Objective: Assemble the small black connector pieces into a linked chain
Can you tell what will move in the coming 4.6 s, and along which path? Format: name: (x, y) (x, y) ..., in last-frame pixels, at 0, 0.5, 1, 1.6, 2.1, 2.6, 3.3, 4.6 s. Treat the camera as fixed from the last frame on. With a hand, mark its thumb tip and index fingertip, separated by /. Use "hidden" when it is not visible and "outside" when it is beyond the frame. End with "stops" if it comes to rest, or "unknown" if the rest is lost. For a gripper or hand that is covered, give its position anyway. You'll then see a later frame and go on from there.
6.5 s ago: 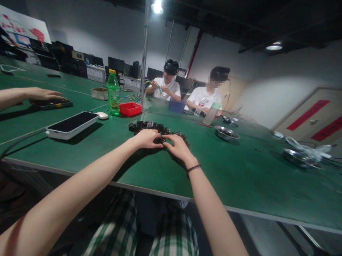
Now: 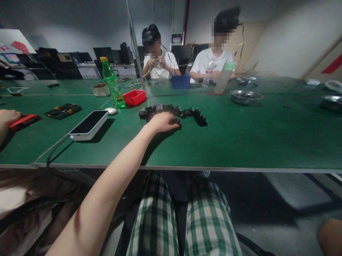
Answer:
left hand: (178, 126)/(171, 124) (178, 126)/(171, 124) (179, 126)/(173, 123) (179, 126)/(176, 121) (179, 125)/(177, 121) stops

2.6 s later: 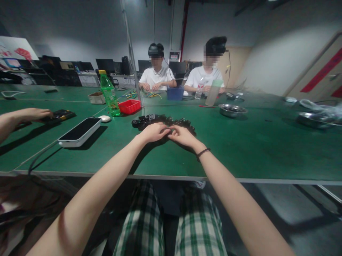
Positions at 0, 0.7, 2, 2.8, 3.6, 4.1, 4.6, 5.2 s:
left hand: (169, 130)/(168, 130) (170, 131)/(169, 130) (169, 132)/(170, 131) (165, 130)/(165, 128) (148, 120)/(151, 118) (154, 125)/(155, 120) (150, 126)/(152, 119) (151, 126)/(153, 122)
right hand: (168, 136)/(168, 130) (170, 135)/(168, 131) (172, 132)/(170, 131) (182, 129)/(179, 123) (185, 127)/(180, 127) (185, 127)/(179, 125) (179, 128)/(173, 125) (165, 135)/(160, 132)

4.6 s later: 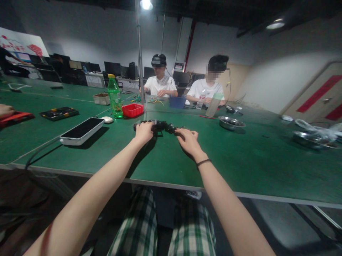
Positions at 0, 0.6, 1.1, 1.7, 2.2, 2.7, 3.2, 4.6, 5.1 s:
right hand: (179, 136)/(174, 132) (165, 141)/(161, 138) (161, 142)/(157, 140) (162, 143)/(159, 139) (167, 142)/(163, 138) (168, 141)/(163, 139) (169, 141)/(164, 140) stops

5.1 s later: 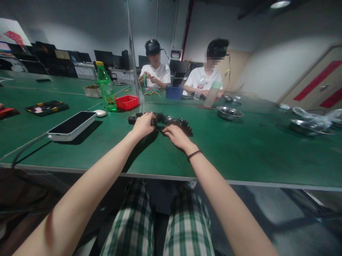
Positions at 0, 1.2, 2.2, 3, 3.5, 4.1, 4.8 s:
left hand: (152, 125)/(155, 119) (153, 127)/(155, 120) (154, 127)/(155, 120) (154, 128)/(156, 121) (153, 127)/(157, 121) (157, 129)/(160, 122) (159, 130)/(161, 122)
right hand: (165, 133)/(162, 133) (167, 131)/(164, 131) (171, 129)/(165, 124) stops

